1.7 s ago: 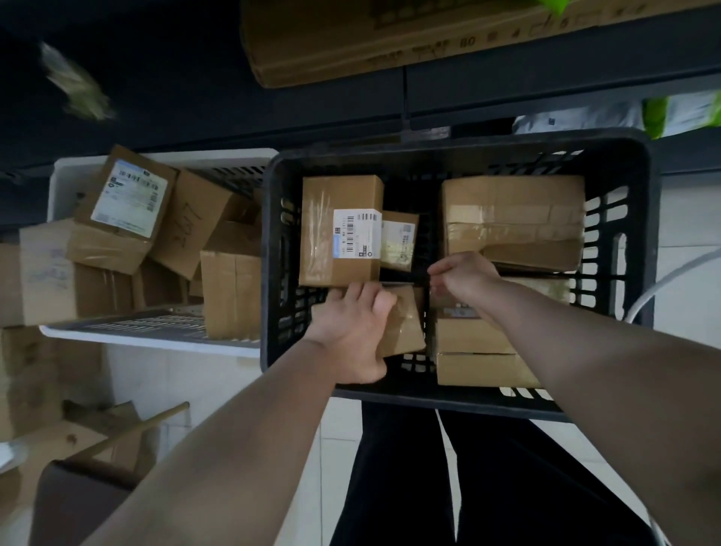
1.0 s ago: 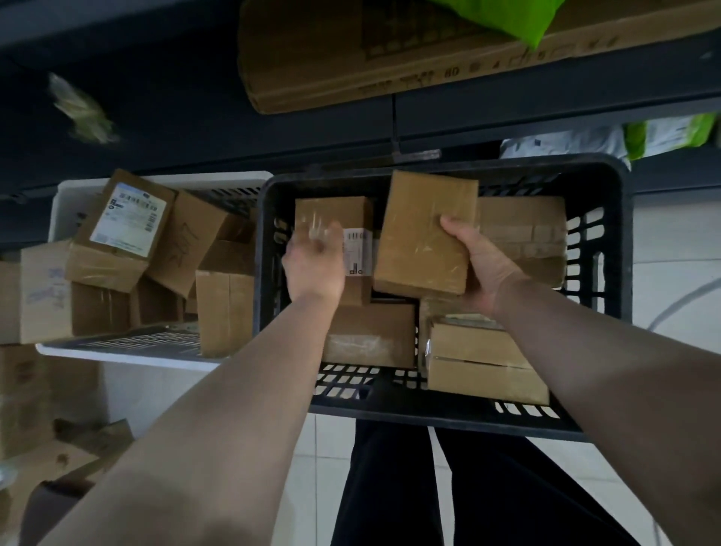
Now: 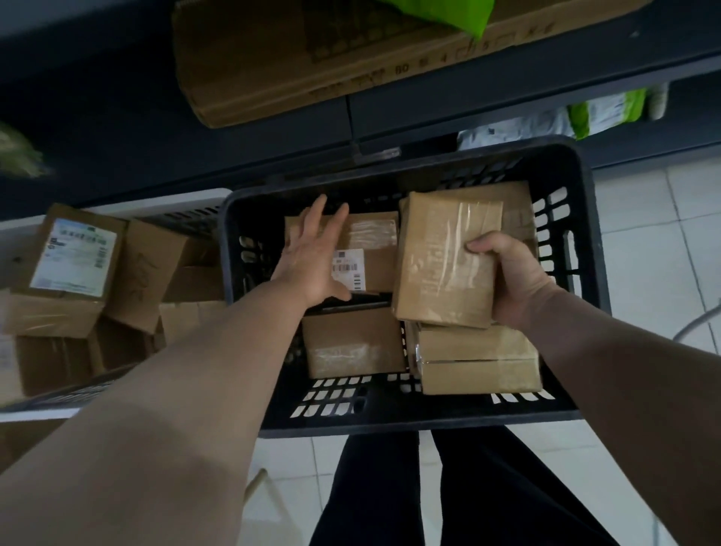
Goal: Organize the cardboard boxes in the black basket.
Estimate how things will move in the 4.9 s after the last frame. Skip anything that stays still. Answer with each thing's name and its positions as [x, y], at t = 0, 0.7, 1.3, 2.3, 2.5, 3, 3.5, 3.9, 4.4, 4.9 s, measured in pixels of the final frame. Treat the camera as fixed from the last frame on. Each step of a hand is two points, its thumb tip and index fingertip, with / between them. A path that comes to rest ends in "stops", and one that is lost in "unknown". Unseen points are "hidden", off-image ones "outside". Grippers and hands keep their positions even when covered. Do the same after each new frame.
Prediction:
brown box with small barcode label: [347, 253] [327, 263] stops
brown box with large white and blue label: [448, 260] [284, 354] [298, 377] [325, 382] [330, 369] [330, 369] [330, 369] [330, 369] [330, 369] [351, 374]
tan box with taped seam and yellow-corner label: [478, 359] [478, 359] [478, 359] [478, 359] [478, 359] [478, 359] [481, 355] [473, 316] [532, 333] [534, 352]
left hand: [345, 292]/[341, 205] [308, 362]/[299, 309] [290, 323]/[319, 323] [320, 373]/[316, 344] [328, 311]/[310, 307] [368, 285]/[355, 225] [461, 404]/[469, 305] [484, 373]/[446, 294] [522, 342]/[491, 307] [341, 407]/[356, 330]
right hand: [463, 249]/[445, 242] [325, 340]/[334, 320] [344, 295]/[352, 307] [379, 334]/[382, 338] [402, 282]/[397, 291] [452, 276]/[433, 266] [508, 290]/[500, 294] [537, 263]/[524, 261] [552, 257]/[515, 249] [444, 317]/[432, 320]

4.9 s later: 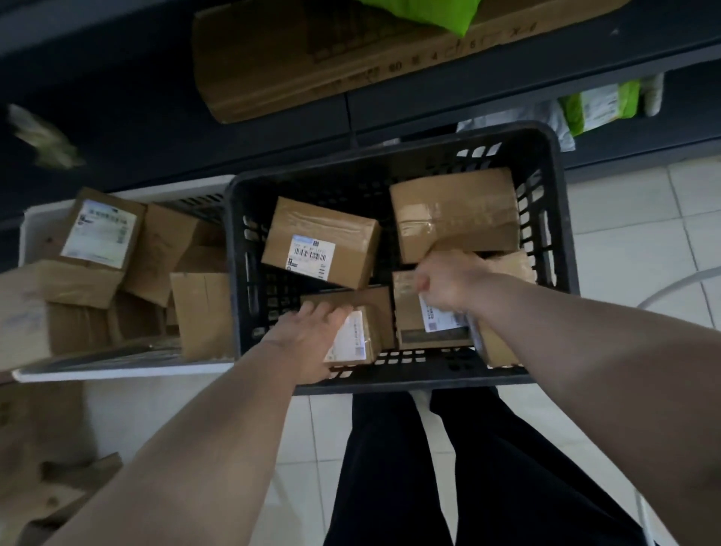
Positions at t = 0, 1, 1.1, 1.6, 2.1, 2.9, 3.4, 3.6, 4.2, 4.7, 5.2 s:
brown box with small barcode label: [321, 243] [321, 243] [321, 243] [321, 243] [320, 244] [315, 269] [326, 306] [341, 330] stops
brown box with large white and blue label: [338, 337] [430, 315] [455, 318] [445, 317] stops
small box with yellow-stained label: hidden hidden hidden hidden hidden [291, 266] [291, 266] [291, 266] [298, 242] [303, 223] [306, 222]
left hand: [330, 370]/[346, 301] [459, 311]/[415, 232] [460, 310]/[410, 244] [444, 308]/[424, 311] [323, 308]/[330, 214] [322, 312]/[321, 219] [328, 348]/[339, 248] [345, 347]/[353, 273] [312, 266]/[333, 230] [324, 274]/[334, 204] [318, 272]/[324, 211]
right hand: [425, 287]/[415, 291] [508, 248]/[478, 241] [527, 249]/[496, 238] [481, 282]/[467, 260] [408, 262]/[384, 230] [397, 270]/[387, 235] [394, 274]/[379, 240] [394, 278]/[378, 253] [366, 276]/[353, 271] [373, 253]/[369, 248] [370, 245]/[362, 230]

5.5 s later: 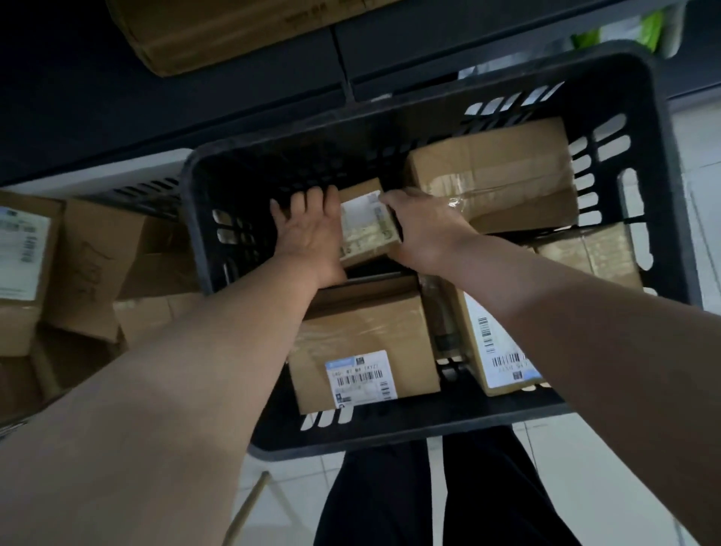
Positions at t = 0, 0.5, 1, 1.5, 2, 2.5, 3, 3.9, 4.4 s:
brown box with small barcode label: [363, 351] [372, 354] [362, 308] [364, 238] [372, 248] [385, 265] stops
brown box with large white and blue label: [501, 338] [501, 338] [501, 338] [501, 338] [501, 338] [501, 338] [501, 338] [508, 317] [513, 328]
small box with yellow-stained label: [355, 225] [452, 200] [510, 183] [497, 114] [360, 269] [347, 211] [364, 203] [366, 209] [357, 206]
left hand: [337, 281]/[330, 187] [351, 336]/[344, 285] [355, 355]/[350, 238] [329, 253]/[322, 203] [352, 282]/[305, 193] [323, 279]/[307, 160] [326, 255]/[327, 165] [470, 259]/[458, 289] [355, 263]/[330, 154]
right hand: [393, 247]/[380, 191] [424, 263]/[439, 98] [457, 245]/[477, 82] [447, 196]/[496, 42] [396, 298]/[359, 188] [414, 226]/[410, 167] [535, 243]/[496, 198] [539, 250]/[524, 220] [455, 286]/[462, 256]

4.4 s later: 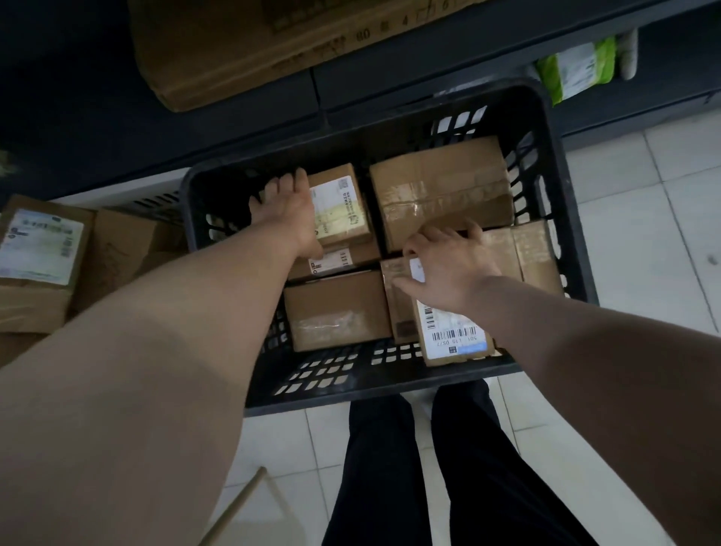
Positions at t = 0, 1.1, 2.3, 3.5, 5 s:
brown box with large white and blue label: [448, 310] [446, 309] [399, 243] [312, 233] [309, 224]
small box with yellow-stained label: [321, 209] [336, 335] [322, 320] stops
tan box with taped seam and yellow-corner label: [526, 261] [526, 261] [526, 261] [526, 261] [530, 291]
left hand: [321, 257]/[300, 169] [344, 354]/[321, 283] [407, 227]/[391, 233] [303, 247]/[262, 214] [480, 256]/[458, 263]
right hand: [394, 272]/[406, 250] [402, 274]/[374, 260] [468, 219]/[443, 179] [352, 204]/[355, 224] [534, 230]/[530, 194]

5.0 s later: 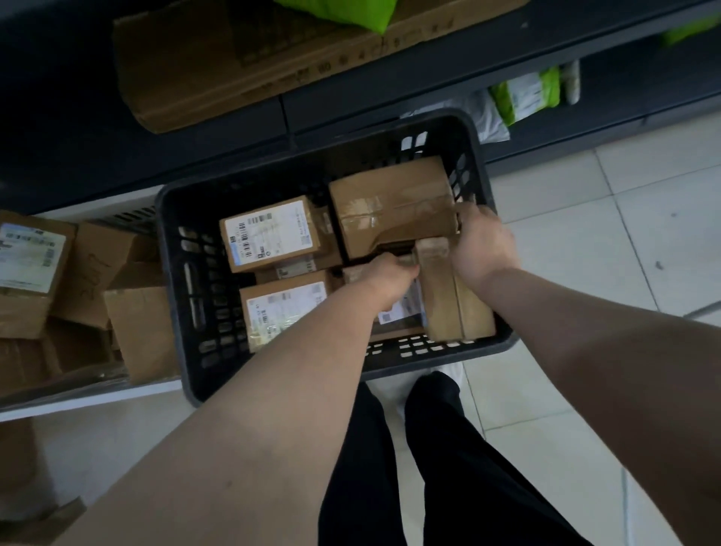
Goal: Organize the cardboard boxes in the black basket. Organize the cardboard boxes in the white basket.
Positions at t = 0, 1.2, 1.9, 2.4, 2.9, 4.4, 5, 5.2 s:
tan box with taped seam and yellow-corner label: [454, 290] [413, 294] [421, 300] stops
labelled box marked 2613: [28, 272] [28, 272] [28, 272] [28, 272] [28, 272] outside [82, 222] [72, 213]
left hand: [420, 262]/[406, 269] [402, 286]/[365, 270] [347, 275]/[350, 259] [88, 345]/[107, 331] outside outside outside outside/[6, 263]
right hand: [463, 238]/[461, 208] [445, 252]/[467, 250] [406, 243]/[392, 236] [125, 291]/[117, 304] outside outside/[32, 257] outside/[116, 255] outside/[111, 235]

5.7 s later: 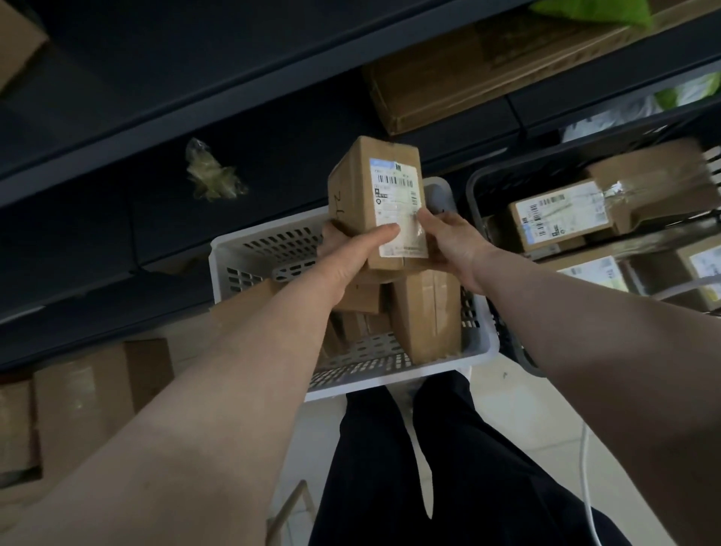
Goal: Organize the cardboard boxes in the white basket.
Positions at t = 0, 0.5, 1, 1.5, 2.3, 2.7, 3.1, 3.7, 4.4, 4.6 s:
labelled box marked 2613: [379, 206] [333, 254] [325, 253] [323, 247] [197, 290] [204, 304] [179, 335] [229, 291] [229, 281] [248, 256]
cardboard box marked 2618: [246, 310] [246, 310] [246, 310] [246, 310] [246, 310] [246, 310] [259, 349] [294, 313] [308, 296] [334, 266]
plain brown box with tape stripe: [428, 313] [421, 307] [399, 310] [359, 322] stops
left hand: [407, 223]/[349, 221] [367, 279]/[291, 248] [357, 282]/[288, 248] [346, 275]/[282, 235] [228, 307]/[149, 314] [247, 323]/[155, 323] [219, 349]/[130, 357] [244, 302]/[203, 307] [217, 286]/[230, 285] [232, 260]/[250, 265]
right hand: [415, 213]/[417, 223] [401, 304]/[465, 259] [390, 302]/[430, 273] [386, 260]/[400, 232] [285, 271]/[291, 274] [309, 297]/[305, 297] [254, 343]/[297, 322] [290, 294]/[319, 290] [314, 270]/[343, 278] [338, 232]/[365, 245]

